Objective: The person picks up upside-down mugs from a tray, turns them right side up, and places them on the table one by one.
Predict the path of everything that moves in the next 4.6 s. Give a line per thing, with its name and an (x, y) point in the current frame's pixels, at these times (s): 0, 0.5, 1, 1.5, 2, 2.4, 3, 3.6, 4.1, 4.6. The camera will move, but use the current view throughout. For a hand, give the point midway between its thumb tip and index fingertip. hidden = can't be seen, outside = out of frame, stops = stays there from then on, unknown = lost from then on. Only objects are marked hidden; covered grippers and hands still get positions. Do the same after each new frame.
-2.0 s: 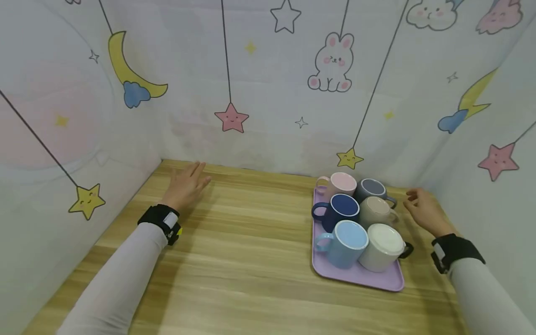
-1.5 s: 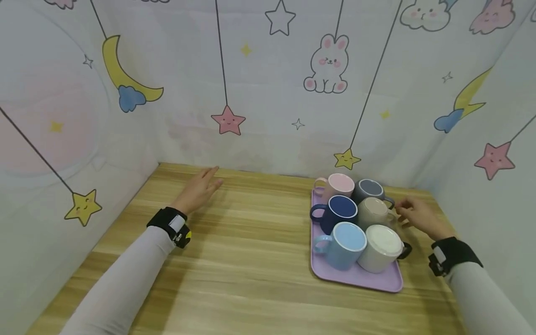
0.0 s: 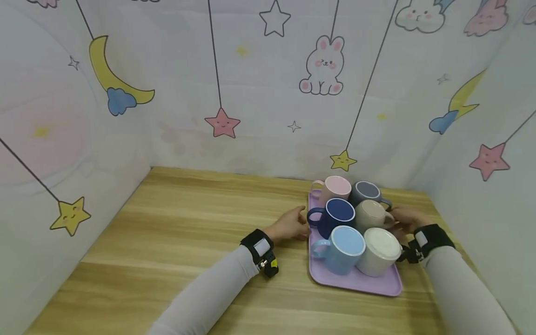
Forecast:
purple tray: (353, 243) (354, 243) (346, 244) (339, 245) (339, 244) (332, 245) (324, 248) (315, 251) (305, 253) (298, 255)
pink mug: (335, 189) (337, 190) (331, 189) (323, 190) (323, 190) (317, 191) (309, 193) (300, 194) (291, 196) (284, 198)
navy blue mug: (337, 215) (337, 216) (330, 217) (323, 217) (323, 216) (316, 218) (309, 221) (299, 223) (288, 226) (281, 227)
light blue mug: (343, 249) (344, 250) (336, 252) (328, 253) (327, 252) (320, 254) (312, 258) (302, 261) (291, 265) (282, 268)
white mug with black handle: (379, 251) (378, 253) (371, 253) (363, 254) (363, 254) (355, 255) (348, 258) (339, 262) (328, 265) (320, 268)
beige mug: (370, 215) (371, 216) (364, 216) (355, 217) (355, 216) (349, 218) (341, 220) (332, 222) (322, 225) (315, 227)
dark gray mug: (365, 193) (367, 194) (360, 195) (353, 194) (353, 194) (346, 194) (340, 196) (331, 198) (322, 200) (315, 201)
left hand: (304, 218) (310, 223) (304, 225) (297, 226) (297, 226) (291, 228) (281, 227) (272, 229) (262, 231) (255, 233)

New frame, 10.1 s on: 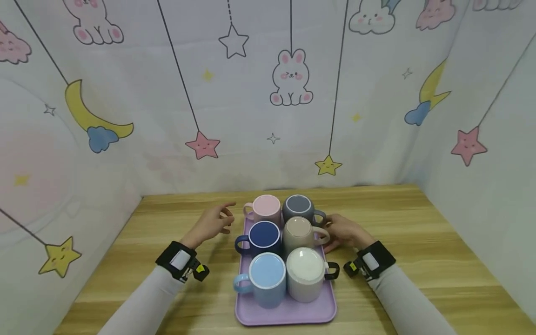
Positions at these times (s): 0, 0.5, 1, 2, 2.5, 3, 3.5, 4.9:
pink mug: (266, 208) (266, 208) (266, 208) (263, 203) (263, 197) (266, 188) (272, 179) (280, 164)
left hand: (231, 210) (246, 204) (249, 207) (246, 203) (243, 195) (244, 192) (251, 188) (263, 179)

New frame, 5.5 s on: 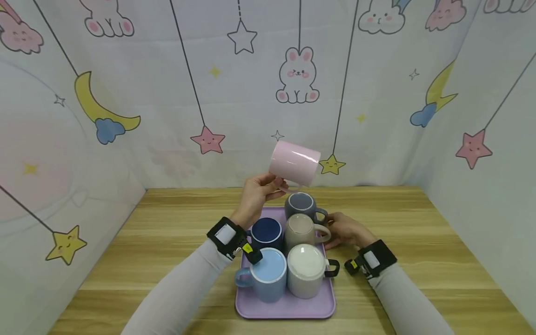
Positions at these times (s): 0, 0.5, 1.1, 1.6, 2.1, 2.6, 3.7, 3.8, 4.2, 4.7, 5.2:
pink mug: (295, 163) (296, 163) (297, 162) (308, 164) (312, 165) (314, 165) (316, 164) (316, 164) (321, 163) (332, 160) (339, 160)
left hand: (278, 178) (278, 178) (283, 181) (293, 184) (297, 186) (301, 188) (251, 198) (250, 200) (243, 209) (243, 220) (242, 222)
right hand: (315, 226) (325, 210) (309, 188) (312, 186) (311, 187) (316, 186) (321, 186) (322, 185) (326, 183) (335, 179) (342, 180)

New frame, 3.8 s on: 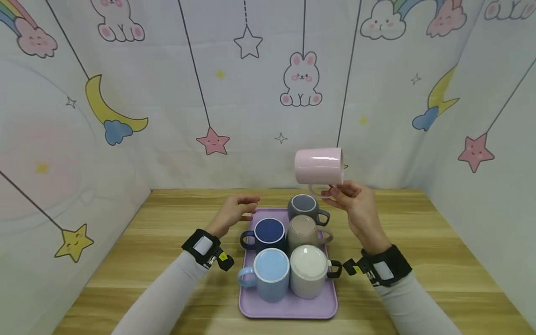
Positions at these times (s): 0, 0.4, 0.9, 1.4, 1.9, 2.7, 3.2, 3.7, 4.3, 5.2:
pink mug: (319, 166) (324, 164) (334, 162) (342, 162) (359, 166) (371, 178) (372, 187) (366, 187) stops
left hand: (253, 200) (247, 210) (246, 221) stops
right hand: (325, 186) (329, 184) (338, 180) (344, 181) (359, 184) (369, 193) (371, 199) (365, 198) (363, 192) (368, 182)

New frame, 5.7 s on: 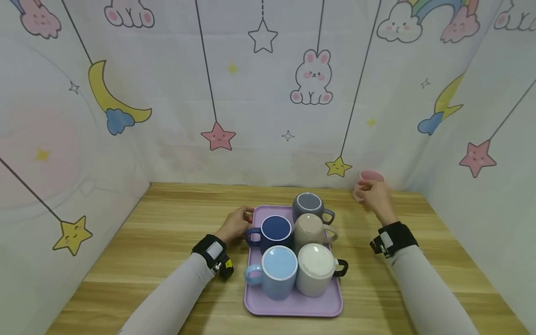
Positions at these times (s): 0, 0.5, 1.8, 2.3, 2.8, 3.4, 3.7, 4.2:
left hand: (250, 218) (249, 218) (250, 218) (251, 218) (250, 214) (256, 219) (258, 228) (259, 231)
right hand: (351, 186) (334, 206) (319, 221) stops

